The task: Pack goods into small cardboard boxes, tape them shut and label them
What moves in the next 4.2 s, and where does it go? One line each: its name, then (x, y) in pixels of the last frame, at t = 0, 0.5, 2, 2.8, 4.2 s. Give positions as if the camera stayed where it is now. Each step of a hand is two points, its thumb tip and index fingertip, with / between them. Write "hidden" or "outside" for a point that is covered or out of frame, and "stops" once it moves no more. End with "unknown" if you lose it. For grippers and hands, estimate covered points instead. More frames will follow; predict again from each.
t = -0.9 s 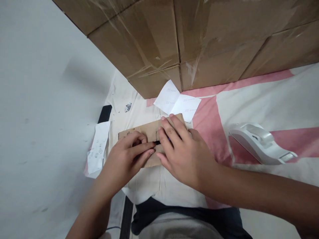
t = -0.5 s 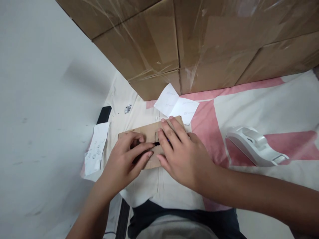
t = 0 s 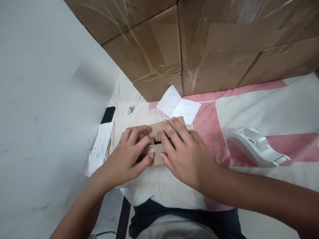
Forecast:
folded white paper label: (178, 106) (178, 106) (178, 106) (178, 106) (141, 98)
small brown cardboard box: (156, 141) (155, 141) (157, 140) (151, 142) (122, 150)
left hand: (152, 154)/(153, 146) (151, 144)/(149, 148) (154, 138)/(151, 128) (156, 141)/(153, 124) (120, 109)/(112, 92)
right hand: (161, 151)/(161, 131) (161, 150)/(161, 131) (161, 150)/(161, 132) (164, 152)/(161, 133) (159, 85)/(165, 96)

